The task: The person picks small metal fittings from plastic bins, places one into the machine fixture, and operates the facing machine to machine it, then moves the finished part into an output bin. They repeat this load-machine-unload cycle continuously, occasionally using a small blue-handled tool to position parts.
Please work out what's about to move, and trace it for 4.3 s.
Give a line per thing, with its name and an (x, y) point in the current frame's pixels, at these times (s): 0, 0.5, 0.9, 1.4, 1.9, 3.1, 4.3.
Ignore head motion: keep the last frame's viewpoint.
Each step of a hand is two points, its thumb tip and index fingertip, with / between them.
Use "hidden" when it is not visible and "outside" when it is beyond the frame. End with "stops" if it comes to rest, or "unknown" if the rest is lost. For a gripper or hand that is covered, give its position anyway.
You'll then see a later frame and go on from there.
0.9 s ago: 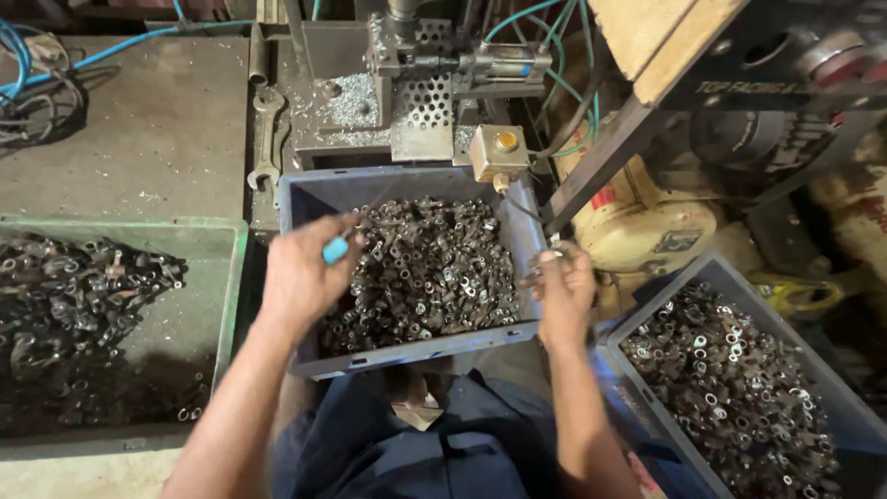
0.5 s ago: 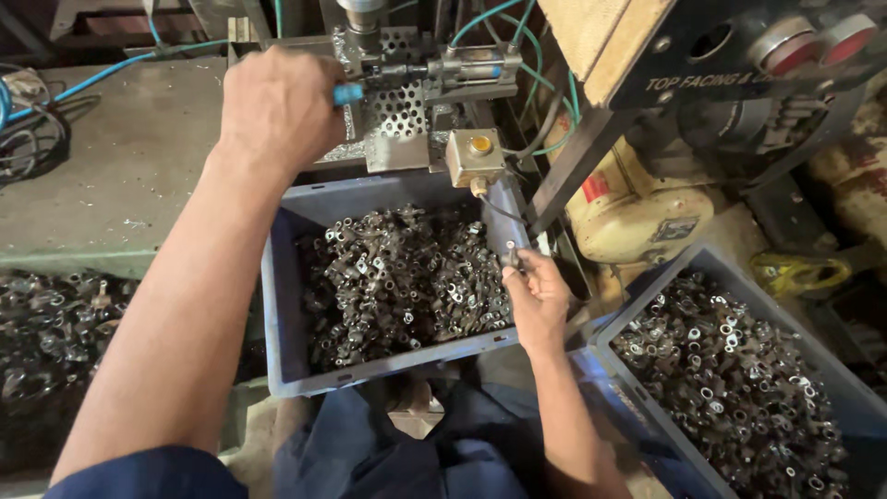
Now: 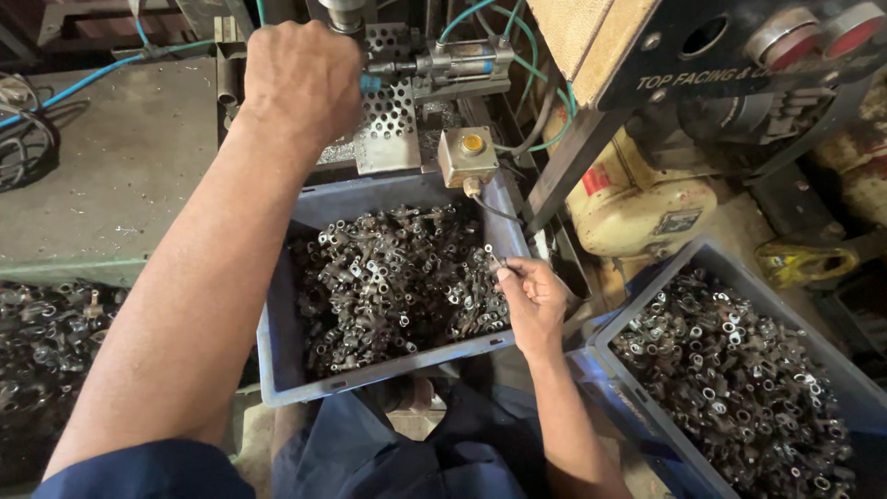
blue-handled screwdriver: (369, 83) (280, 96) (307, 268) (318, 277) (318, 280) (289, 284) (49, 319)
small metal ring-end fitting: (495, 258) (493, 258) (414, 166) (391, 89) (386, 81) (360, 69) (360, 69)
small metal ring-end fitting: (336, 86) (314, 105) (325, 248) (325, 240) (324, 241) hidden hidden
left hand: (332, 78)/(326, 81) (318, 116)/(317, 100) (315, 264)/(315, 244) (321, 281)/(325, 251) (322, 280)/(322, 253) (298, 267)/(292, 249) (103, 342)/(84, 345)
right hand: (503, 274)/(507, 262) (503, 267)/(506, 257) (440, 175)/(438, 165) (407, 86)/(409, 87) (403, 81)/(406, 83) (467, 187)/(487, 154) (509, 291)/(522, 269)

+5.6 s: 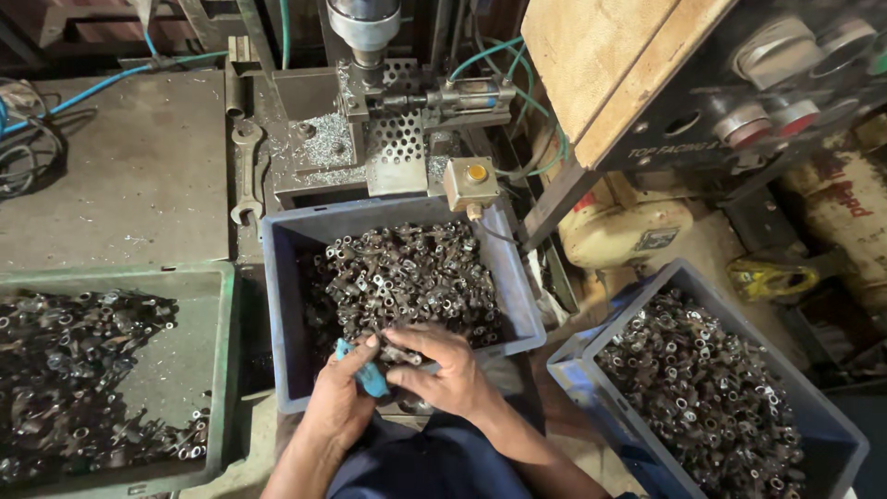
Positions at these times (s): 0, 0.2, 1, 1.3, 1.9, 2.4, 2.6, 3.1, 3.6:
blue-handled screwdriver: (364, 371) (364, 374) (351, 364) (323, 289) (372, 124) (349, 110) (274, 176) (327, 324) (331, 324)
small metal ring-end fitting: (376, 101) (376, 101) (376, 101) (376, 101) (341, 141) (314, 172) (304, 184) (342, 281) (339, 285)
small metal ring-end fitting: (398, 355) (395, 348) (498, 304) (498, 307) (481, 305) (474, 302) (478, 303) (408, 150) (402, 118)
left hand: (368, 340)/(377, 342) (367, 341)/(375, 344) (368, 353)/(358, 323) (347, 277)/(339, 255) (338, 115)/(332, 125) (343, 130)/(331, 120) (310, 186)/(315, 175) (334, 316)/(332, 297) (336, 317)/(334, 297)
right hand: (393, 374)/(391, 331) (394, 366)/(394, 325) (494, 312)/(495, 284) (499, 307)/(496, 293) (479, 320)/(487, 298) (482, 318)/(485, 298) (488, 305)/(485, 295) (421, 158)/(421, 153) (410, 110)/(412, 110)

